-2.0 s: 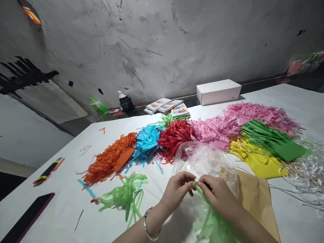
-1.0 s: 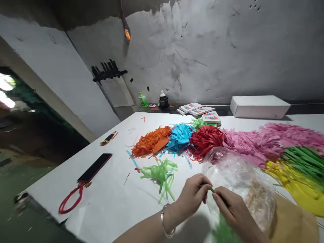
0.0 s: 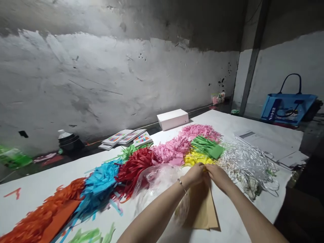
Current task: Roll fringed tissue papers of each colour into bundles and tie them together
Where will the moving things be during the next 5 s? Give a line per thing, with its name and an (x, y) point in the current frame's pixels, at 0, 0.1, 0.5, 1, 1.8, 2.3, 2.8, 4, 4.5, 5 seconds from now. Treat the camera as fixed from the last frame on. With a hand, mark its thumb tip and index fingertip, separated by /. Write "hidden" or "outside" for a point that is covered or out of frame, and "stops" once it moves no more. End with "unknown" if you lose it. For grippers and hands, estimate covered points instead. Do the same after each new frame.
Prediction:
yellow fringed tissue sheet: hidden hidden (206, 155) (206, 164) (207, 167) (207, 169) (208, 165) (211, 169) (210, 170) (221, 162)
stack of yellow fringed tissue: (197, 160) (197, 160) (197, 160) (197, 160) (197, 160) (197, 160) (197, 160) (197, 160) (204, 164) (190, 148)
left hand: (210, 174)/(211, 172) (209, 168)/(208, 164) (206, 153)/(207, 160) (209, 155)/(204, 164) (208, 160)/(209, 167) (209, 159)/(209, 162) (206, 163)/(206, 167) (211, 164)/(212, 164) (201, 161)/(203, 163) (178, 138)/(175, 136)
right hand: (203, 170)/(203, 165) (205, 167)/(205, 163) (208, 160)/(206, 157) (212, 159)/(210, 162) (210, 158)/(209, 162) (210, 160)/(209, 163) (212, 162)/(214, 155) (217, 165)/(210, 157) (213, 158)/(212, 154) (235, 153)/(238, 151)

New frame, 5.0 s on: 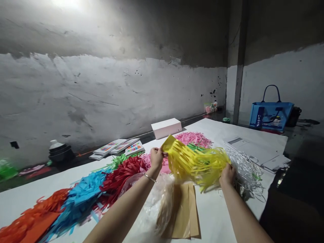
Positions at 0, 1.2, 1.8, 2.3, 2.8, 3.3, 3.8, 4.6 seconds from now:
yellow fringed tissue sheet: (209, 169) (201, 198) outside outside outside outside outside outside
stack of yellow fringed tissue: (178, 155) (186, 162) stops
left hand: (165, 145)/(164, 143) (185, 177)/(186, 164) outside outside outside outside outside outside
right hand: (221, 158)/(224, 156) (213, 185)/(209, 176) outside outside outside outside outside outside

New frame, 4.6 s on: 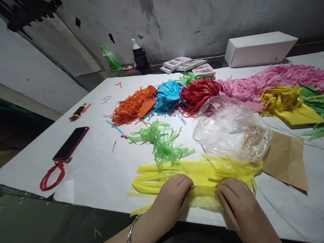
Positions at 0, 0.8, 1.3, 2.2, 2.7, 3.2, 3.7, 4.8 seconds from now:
yellow fringed tissue sheet: (201, 182) (196, 181) (198, 184) (194, 183) (197, 185) (193, 184) (193, 182) (200, 183)
left hand: (190, 186)/(193, 191) (188, 164)/(185, 168) (191, 189)/(195, 191) (188, 181)/(187, 178) (186, 186)/(185, 192) (183, 179)/(184, 185) (192, 184)/(191, 190) (196, 187)/(193, 192)
right hand: (220, 191)/(217, 196) (211, 185)/(202, 178) (216, 195)/(206, 191) (206, 185)/(200, 189) (219, 186)/(210, 191) (209, 188)/(200, 187) (202, 188)/(200, 196) (209, 188)/(205, 190)

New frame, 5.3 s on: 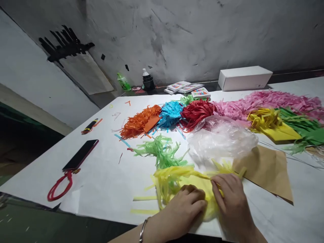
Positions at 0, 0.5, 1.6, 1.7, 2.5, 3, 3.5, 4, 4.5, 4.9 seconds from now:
yellow fringed tissue sheet: (198, 188) (232, 184) (206, 187) (210, 185) (235, 173) (224, 175) (223, 172) (231, 165) (229, 167) (231, 167)
left hand: (204, 212)/(208, 209) (202, 211)/(208, 211) (219, 168)/(211, 172) (221, 168)/(213, 168) unknown
right hand: (215, 184)/(211, 182) (285, 169)/(274, 164) (217, 173)/(212, 166) (218, 172)/(213, 165) (238, 142)/(235, 152) (224, 154)/(223, 160) (225, 157)/(222, 162) (235, 144)/(232, 150) stops

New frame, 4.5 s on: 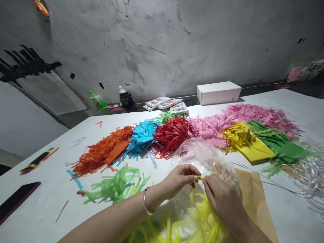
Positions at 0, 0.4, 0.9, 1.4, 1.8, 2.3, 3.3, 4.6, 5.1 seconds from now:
yellow fringed tissue sheet: (200, 217) (203, 217) (202, 218) (201, 219) (201, 219) (199, 221) (201, 219) (200, 222) (199, 225)
small white tie: (198, 178) (196, 179) (192, 179) (198, 178) (202, 178) (202, 178) (201, 178) (200, 182) (200, 185)
left hand: (203, 180)/(201, 177) (201, 178)/(199, 178) (198, 176)/(196, 173) (203, 184)/(201, 174) (202, 180)/(201, 180) (199, 171)/(205, 179) (202, 180)/(199, 179) (204, 182)/(200, 181) (203, 185)/(199, 185)
right hand: (206, 182)/(204, 188) (207, 180)/(206, 187) (206, 179)/(206, 187) (205, 183)/(198, 179) (206, 180)/(201, 178) (206, 184)/(199, 179) (203, 179)/(200, 177) (203, 183)/(202, 193) (202, 185)/(202, 196)

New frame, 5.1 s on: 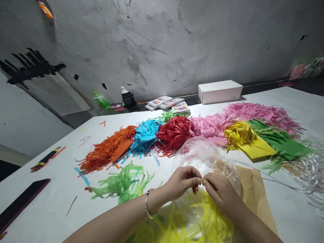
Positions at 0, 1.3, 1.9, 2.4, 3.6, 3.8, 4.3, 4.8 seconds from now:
yellow fringed tissue sheet: (201, 217) (201, 216) (202, 216) (202, 219) (201, 218) (200, 219) (196, 232) (196, 234)
left hand: (204, 180)/(201, 181) (196, 180)/(200, 182) (194, 180)/(198, 181) (194, 185)/(197, 188) (196, 176)/(197, 169) (201, 180)/(201, 179) (200, 190)/(197, 189) (199, 193)/(195, 193)
right hand: (204, 181)/(204, 191) (202, 179)/(201, 185) (202, 179)/(201, 186) (199, 184)/(201, 191) (202, 178)/(201, 183) (203, 180)/(196, 181) (200, 188)/(199, 195) (198, 192)/(196, 198)

